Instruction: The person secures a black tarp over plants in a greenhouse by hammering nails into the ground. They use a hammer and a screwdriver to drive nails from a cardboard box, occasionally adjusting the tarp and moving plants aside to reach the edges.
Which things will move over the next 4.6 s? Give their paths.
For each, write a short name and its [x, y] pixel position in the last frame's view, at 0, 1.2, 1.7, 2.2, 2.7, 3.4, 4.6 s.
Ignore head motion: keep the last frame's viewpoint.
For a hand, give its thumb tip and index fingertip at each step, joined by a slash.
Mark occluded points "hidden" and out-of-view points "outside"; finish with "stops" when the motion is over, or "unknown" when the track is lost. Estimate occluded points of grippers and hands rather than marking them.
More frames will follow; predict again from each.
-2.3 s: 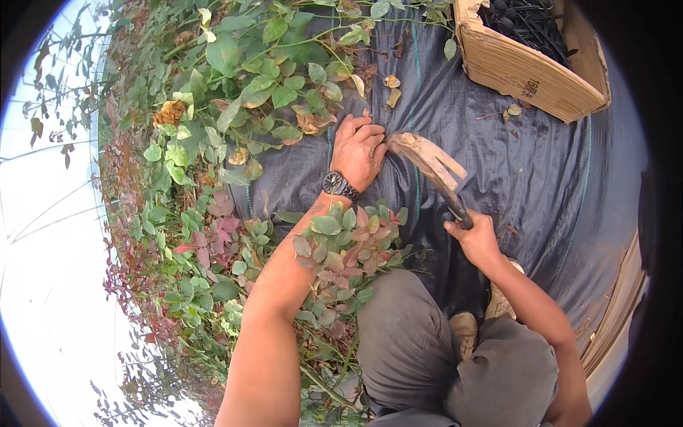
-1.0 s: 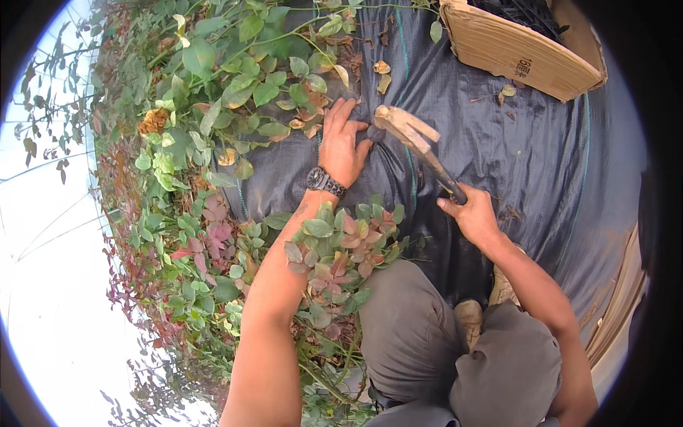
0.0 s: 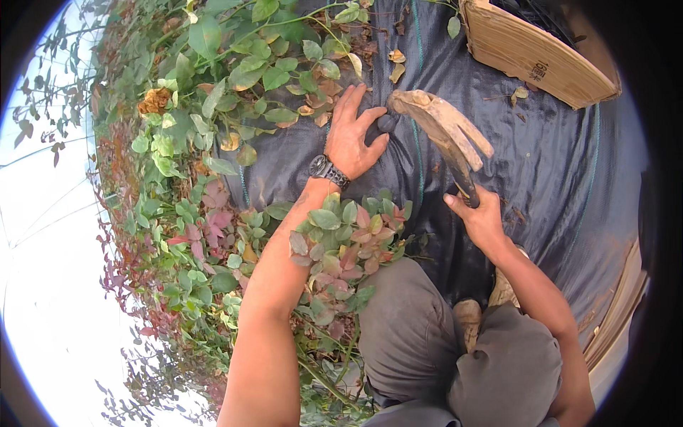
claw hammer with black and yellow handle: [454, 155] [426, 157] [432, 161] [435, 164] [451, 159] [459, 171] [459, 171]
cardboard box of black pegs: [539, 45] [539, 45] [539, 45] [539, 45] [539, 45] [539, 45] outside
left hand: [381, 137]/[380, 112] [369, 130]/[374, 103] [366, 134]/[367, 95] [368, 133]/[363, 82] [411, 124]/[431, 84] [528, 127]/[548, 107] unknown
right hand: [447, 196]/[454, 195] [442, 202]/[453, 202] [437, 197]/[445, 195] [437, 205]/[445, 204] [456, 205]/[467, 210] [562, 170]/[581, 145] [593, 163]/[604, 143]

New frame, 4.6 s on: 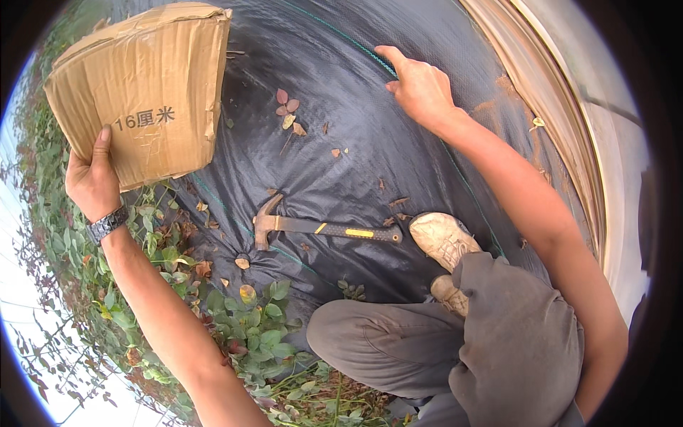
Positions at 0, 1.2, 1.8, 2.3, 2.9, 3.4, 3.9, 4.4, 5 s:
cardboard box of black pegs: [144, 94] [168, 93] [170, 90] [168, 91] [219, 92] stops
yellow and black screwdriver: hidden hidden hidden [298, 100] [472, 152] [509, 145] [490, 113] [448, 95] [423, 90]
left hand: [105, 129]/[99, 129] [169, 154]/[160, 146] [175, 151]/[167, 145] [173, 151]/[165, 145] [387, 140]/[380, 101] [428, 135]/[406, 95] [428, 134]/[407, 92] [429, 129]/[406, 93] [425, 129]/[396, 94]
right hand: [395, 80]/[382, 51] [257, 63]/[256, 58] [262, 61]/[263, 57] [326, 114]/[315, 107] [445, 217]/[446, 211] [458, 148]/[460, 144] [465, 132]/[457, 104] [450, 108]/[433, 80] [412, 90]/[409, 75]

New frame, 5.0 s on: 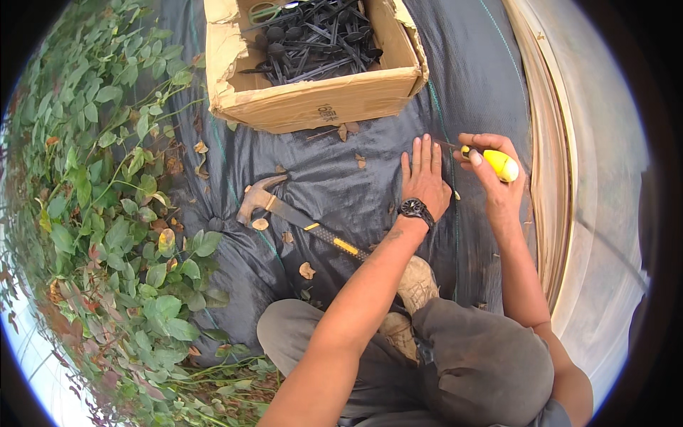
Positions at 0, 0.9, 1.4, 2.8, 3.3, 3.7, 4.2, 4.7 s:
yellow and black screwdriver: [480, 158] [460, 144] [463, 154] [453, 150] [451, 150] [456, 148] [457, 151] [447, 145]
left hand: [441, 182]/[434, 142] [441, 182]/[438, 145] [439, 182]/[438, 147] [441, 182]/[454, 153] [443, 183]/[455, 153] [440, 184]/[453, 156] [450, 162]/[450, 137] [454, 140]/[440, 139]
right hand: [474, 154]/[475, 141] [469, 150]/[464, 136] [470, 163]/[466, 148] [460, 161]/[464, 153] [461, 161]/[460, 150] [462, 156]/[461, 146] [462, 158]/[465, 150] [456, 195]/[466, 181]

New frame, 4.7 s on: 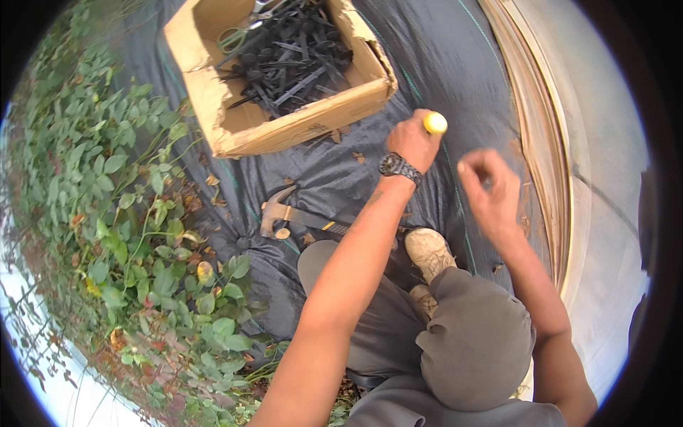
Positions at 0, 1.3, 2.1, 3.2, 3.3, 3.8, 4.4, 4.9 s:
claw hammer with black and yellow handle: [318, 222] [461, 214] [592, 243] [506, 176] [486, 180] [512, 190] [521, 168] [514, 174]
left hand: [438, 118]/[425, 119] [437, 121]/[428, 117] [441, 128]/[434, 121] [438, 131]/[433, 122] [436, 127]/[429, 115] [330, 186]/[311, 157] [378, 174]/[379, 147] [440, 162]/[435, 131]
right hand: [447, 174]/[455, 159] [493, 259]/[501, 248] [515, 239]/[526, 245] [497, 228]/[508, 233] [491, 229]/[505, 233] [489, 239]/[501, 241] [490, 224]/[500, 232] [489, 230]/[500, 234]

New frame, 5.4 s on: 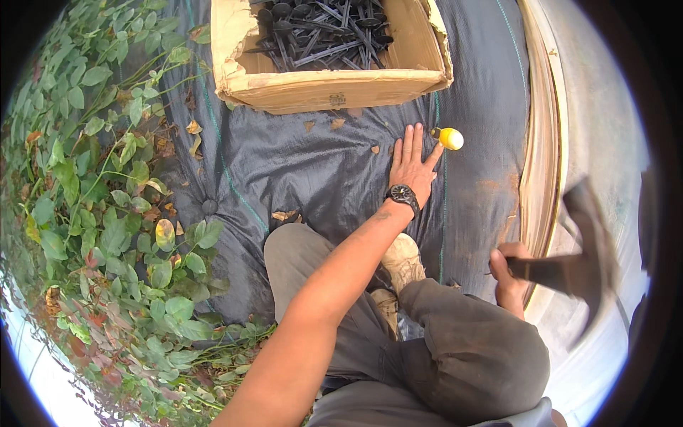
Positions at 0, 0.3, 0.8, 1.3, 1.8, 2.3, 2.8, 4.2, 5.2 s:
claw hammer with black and yellow handle: [557, 272] [549, 227] [548, 253] [486, 184] [527, 202] [477, 197] [329, 180] [336, 169] [336, 169]
yellow and black screwdriver: [446, 137] [446, 137] [446, 137] [446, 137] [446, 137] [446, 137] [446, 137] hidden [382, 155]
left hand: [434, 172]/[441, 142] [431, 171]/[438, 143] [435, 169]/[443, 141] [434, 173]/[443, 143] [433, 169]/[441, 141] [432, 170]/[441, 144] [433, 172]/[439, 142] [429, 171]/[429, 144] [393, 147]/[406, 128]
right hand: [486, 252]/[493, 259] [487, 249]/[495, 258] [486, 241]/[492, 247] [478, 235]/[487, 240] [491, 238]/[500, 246] [465, 241]/[475, 243] [386, 202]/[386, 185] [417, 105]/[417, 119] [406, 133]/[403, 123]

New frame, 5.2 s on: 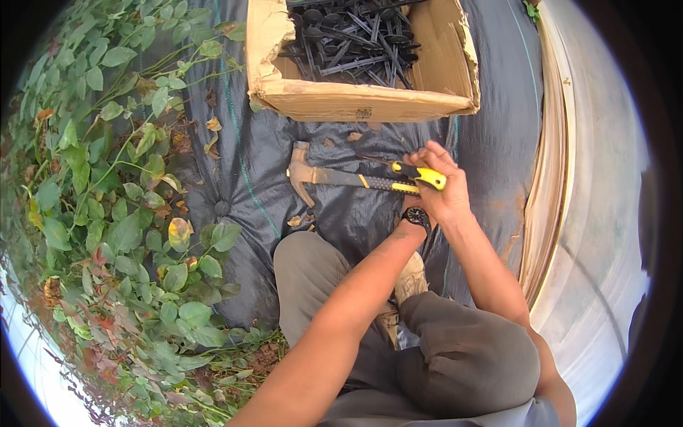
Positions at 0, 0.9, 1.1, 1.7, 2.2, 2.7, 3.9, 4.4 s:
yellow and black screwdriver: [406, 170] [417, 146] stops
black plastic ground peg: hidden hidden hidden [435, 12] [523, 173] [488, 170] [481, 171] [471, 170]
left hand: [412, 163]/[426, 145] [447, 187]/[460, 165] [445, 189]/[458, 166] [444, 189]/[456, 166] [439, 189]/[454, 165] [445, 190]/[456, 166] stops
right hand: [429, 151]/[427, 141] [370, 51]/[363, 31] [368, 34]/[368, 31] [440, 79]/[405, 34] [497, 150]/[488, 150] [464, 152]/[464, 150] [457, 155]/[458, 150] [450, 158]/[453, 154]

